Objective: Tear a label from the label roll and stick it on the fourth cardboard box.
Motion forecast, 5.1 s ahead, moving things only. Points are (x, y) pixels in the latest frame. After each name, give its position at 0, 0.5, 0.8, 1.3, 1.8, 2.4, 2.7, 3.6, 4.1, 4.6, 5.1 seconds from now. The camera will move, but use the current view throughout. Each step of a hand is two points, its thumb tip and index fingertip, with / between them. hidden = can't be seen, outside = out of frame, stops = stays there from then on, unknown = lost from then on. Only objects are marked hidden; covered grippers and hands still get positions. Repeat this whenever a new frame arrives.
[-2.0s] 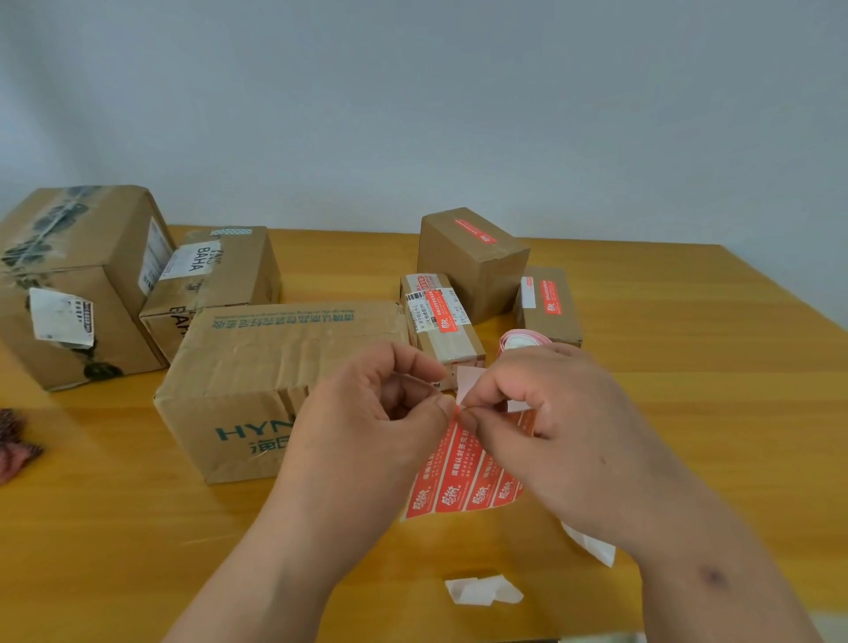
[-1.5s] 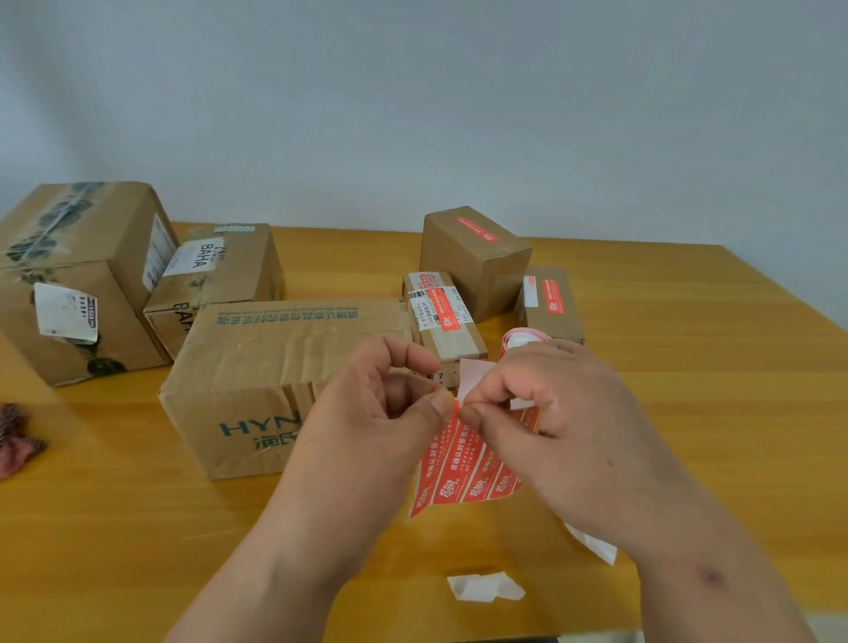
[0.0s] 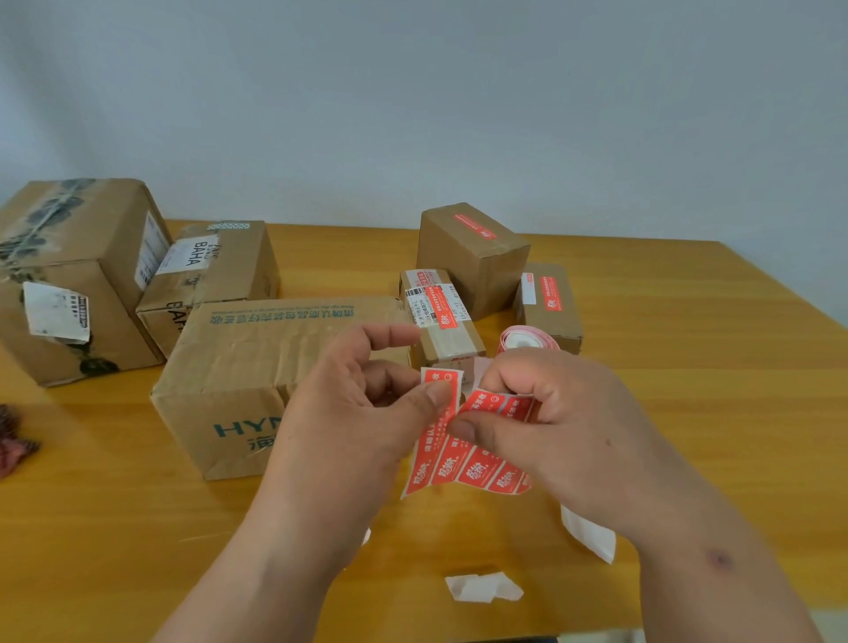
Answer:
roll of red labels: (527, 343) (531, 350) (530, 349) (531, 351) (530, 347) (526, 346) (523, 345) (523, 364) (517, 347) stops
red label sticker: (432, 430) (440, 417) (437, 409) (446, 397) (437, 387) (448, 376) (435, 374) (410, 361) (459, 342) (439, 360) (409, 370)
left hand: (455, 381)/(426, 329) (457, 397)/(430, 324) (451, 390)/(421, 324) (458, 375)/(429, 319) (450, 367)/(412, 312) (457, 382)/(430, 324) (448, 379)/(422, 325) (422, 355)/(388, 317) (437, 375)/(415, 326) (427, 394)/(402, 327) (438, 385)/(403, 321)
right hand: (439, 418)/(475, 431) (440, 439)/(453, 422) (436, 422)/(471, 442) (438, 430)/(456, 434) (445, 409)/(479, 426) (435, 403)/(451, 416) (431, 404)/(442, 413) (471, 351)/(527, 269) (448, 356)/(470, 297) (444, 364)/(476, 316) (428, 389)/(415, 388)

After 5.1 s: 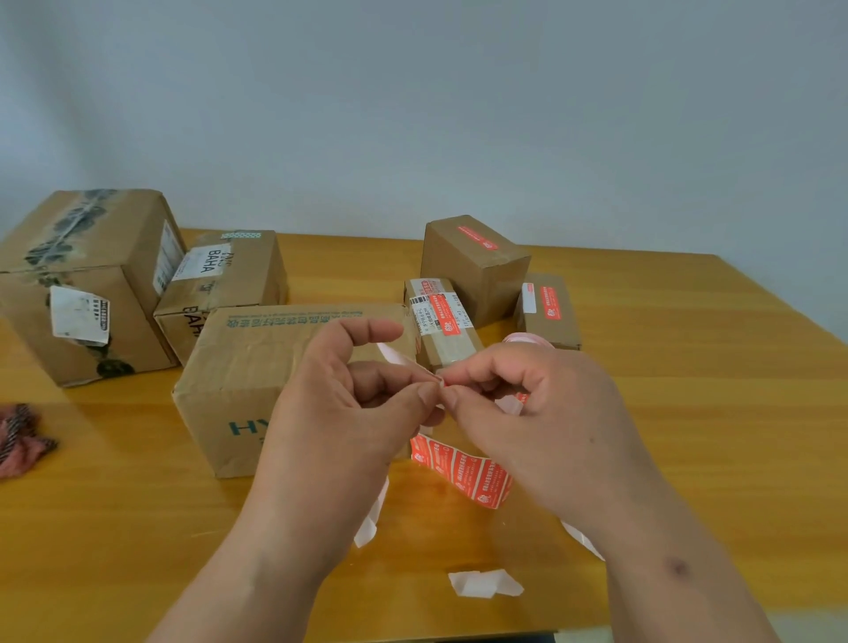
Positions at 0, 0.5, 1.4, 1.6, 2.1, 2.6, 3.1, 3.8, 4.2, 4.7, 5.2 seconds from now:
red label sticker: (417, 370) (426, 354) (502, 294) (493, 295) (438, 313) (367, 272) (333, 288) (300, 313) (304, 329) (301, 334) (301, 335)
left hand: (444, 385)/(412, 324) (432, 381)/(407, 321) (474, 354)/(498, 354) (465, 325)/(470, 319) (422, 310)/(420, 319) (353, 268)/(363, 302) (282, 263)/(290, 280) (271, 296)/(264, 305) (282, 312)/(271, 318) (278, 316)/(271, 323) (281, 313)/(268, 316)
right hand: (435, 388)/(423, 386) (468, 373)/(457, 390) (549, 313)/(536, 328) (539, 308)/(527, 326) (448, 295)/(431, 325) (414, 285)/(408, 296) (374, 294)/(374, 314) (338, 288)/(353, 319) (331, 302)/(351, 324) (320, 306)/(346, 322) (315, 309)/(380, 326)

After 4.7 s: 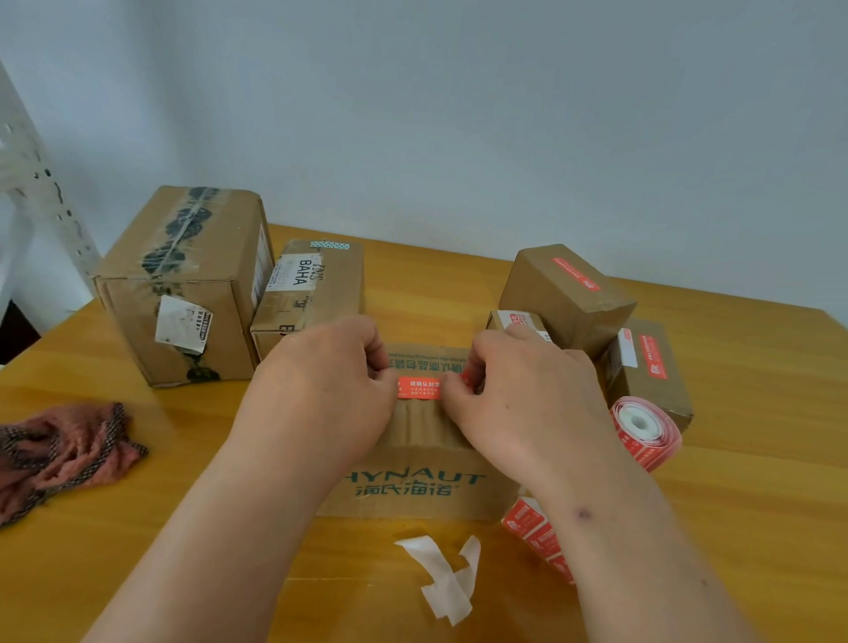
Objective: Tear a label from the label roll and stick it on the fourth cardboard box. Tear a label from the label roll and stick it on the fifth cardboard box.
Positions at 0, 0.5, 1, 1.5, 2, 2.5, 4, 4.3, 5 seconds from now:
red label sticker: (419, 387) (419, 389) (427, 383) (422, 382) (423, 383) (478, 250) stops
HYNAUT cardboard box: (416, 432) (416, 432) (416, 432) (416, 432) (416, 432) (416, 431) (456, 336) (447, 330) (476, 274)
left hand: (392, 361)/(387, 370) (395, 357)/(384, 362) (395, 349)/(386, 331) (380, 362)/(379, 328) (411, 368)/(386, 318) (343, 350)/(330, 355) (395, 386)/(412, 381) (426, 375)/(425, 353) (469, 323)/(499, 292)
right hand: (441, 357)/(463, 377) (435, 361)/(499, 385) (469, 354)/(491, 342) (461, 362)/(490, 345) (454, 356)/(494, 344) (479, 379)/(502, 347) (511, 339)/(545, 260) (471, 334)/(496, 268) (489, 333)/(493, 271)

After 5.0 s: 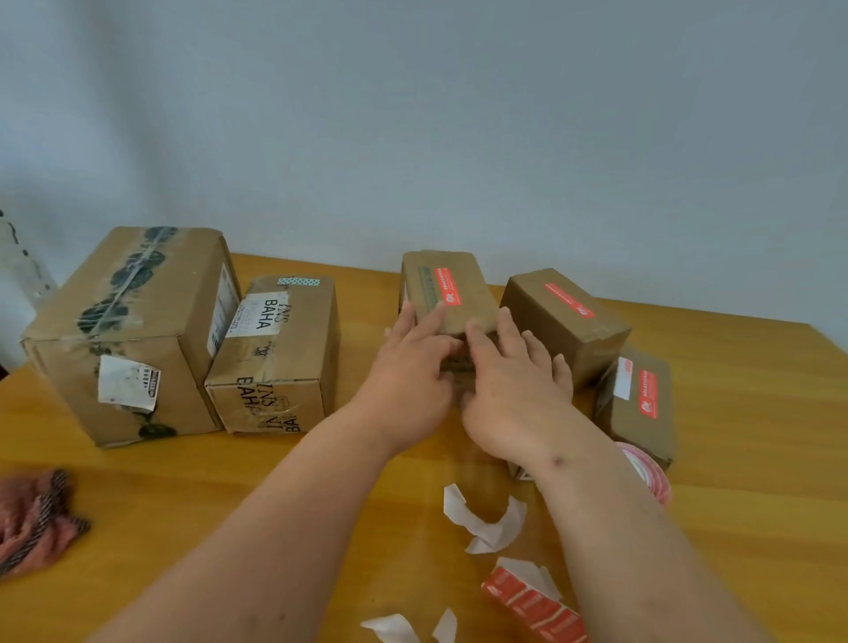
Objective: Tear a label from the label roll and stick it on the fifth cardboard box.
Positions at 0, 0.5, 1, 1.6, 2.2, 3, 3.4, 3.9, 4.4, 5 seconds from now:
roll of red labels: (645, 475) (645, 475) (627, 480) (634, 472) (648, 481) (643, 485) (645, 488) (645, 486) (644, 490) (648, 494)
red label sticker: hidden hidden (512, 591) (506, 619) (488, 635) outside (494, 638) (497, 601) (494, 600) (496, 575)
HYNAUT cardboard box: (447, 316) (457, 334) stops
left hand: (443, 366)/(474, 331) (525, 504)/(527, 482) (526, 554)/(531, 587) (557, 533)/(537, 572) (533, 545)/(514, 571) (533, 534)/(520, 596) (532, 541)/(509, 581) (527, 535)/(526, 563) (522, 525)/(515, 553) (530, 539)/(530, 539)
right hand: (463, 377)/(466, 310) (499, 474)/(510, 455) (533, 534)/(555, 565) (528, 542)/(552, 577) (506, 568)/(546, 595) (512, 570)/(563, 598) (501, 586)/(534, 587) (504, 584)/(544, 585) (500, 576)/(545, 586) (497, 580)/(531, 589)

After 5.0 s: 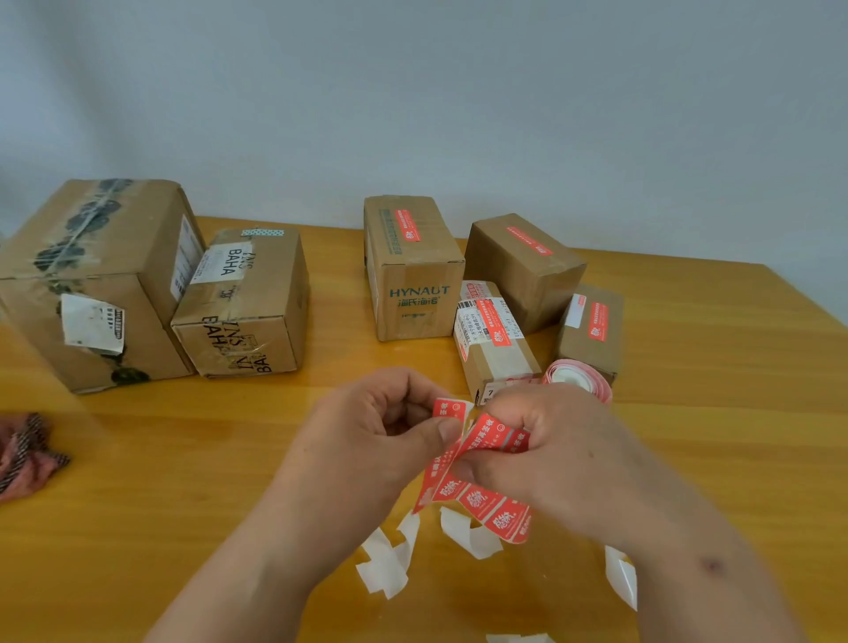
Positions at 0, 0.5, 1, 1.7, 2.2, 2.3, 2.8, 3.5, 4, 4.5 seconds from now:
red label sticker: (440, 453) (446, 444) (448, 436) (438, 417) (430, 402) (429, 401) (402, 386) (421, 380) (445, 375) (466, 388)
left hand: (467, 419)/(467, 419) (464, 432)/(464, 427) (467, 434)/(461, 409) (452, 418)/(441, 384) (438, 410)/(423, 372) (434, 409)/(421, 371) (407, 395)/(393, 361) (432, 393)/(411, 347) (443, 398)/(427, 396) (460, 424)/(463, 430)
right hand: (442, 459)/(473, 467) (446, 450)/(499, 470) (448, 444)/(491, 456) (453, 440)/(481, 432) (452, 440)/(479, 428) (452, 438)/(478, 429) (461, 432)/(480, 415) (427, 426)/(431, 447) (446, 414)/(443, 440) (452, 412)/(436, 436)

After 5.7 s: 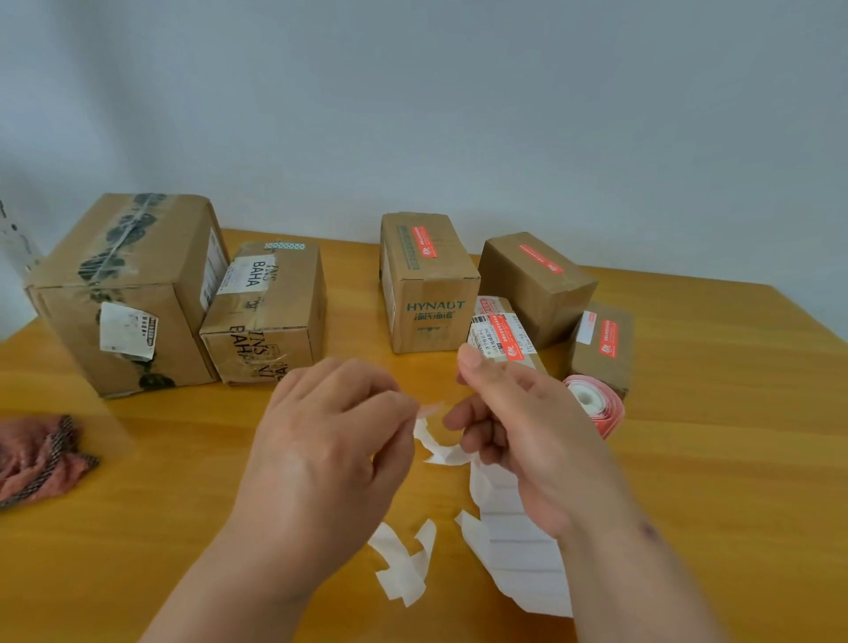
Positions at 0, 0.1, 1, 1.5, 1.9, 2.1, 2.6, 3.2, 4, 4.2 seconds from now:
red label sticker: (469, 345) (462, 359) (365, 369) (285, 336) (285, 321) (278, 336) (386, 352) (431, 363) (351, 381) (341, 381)
BAHA cardboard box: (265, 313) (265, 313) (265, 313) (265, 313) (265, 313) (267, 309) (336, 356) (347, 408) (337, 426) (337, 426)
left hand: (403, 408)/(407, 420) (407, 414)/(411, 424) (336, 373)/(340, 350) (231, 333)/(234, 299) (236, 348)/(222, 310) (252, 356)/(229, 320) (314, 396)/(328, 377) (322, 402)/(273, 346) (322, 356)/(316, 389) (310, 359)/(307, 381)
right hand: (455, 350)/(447, 388) (452, 358)/(455, 391) (396, 341)/(395, 348) (322, 304)/(310, 314) (321, 291)/(310, 299) (311, 306)/(303, 315) (418, 318)/(408, 326) (467, 337)/(453, 345) (388, 350)/(384, 357) (380, 355)/(378, 358)

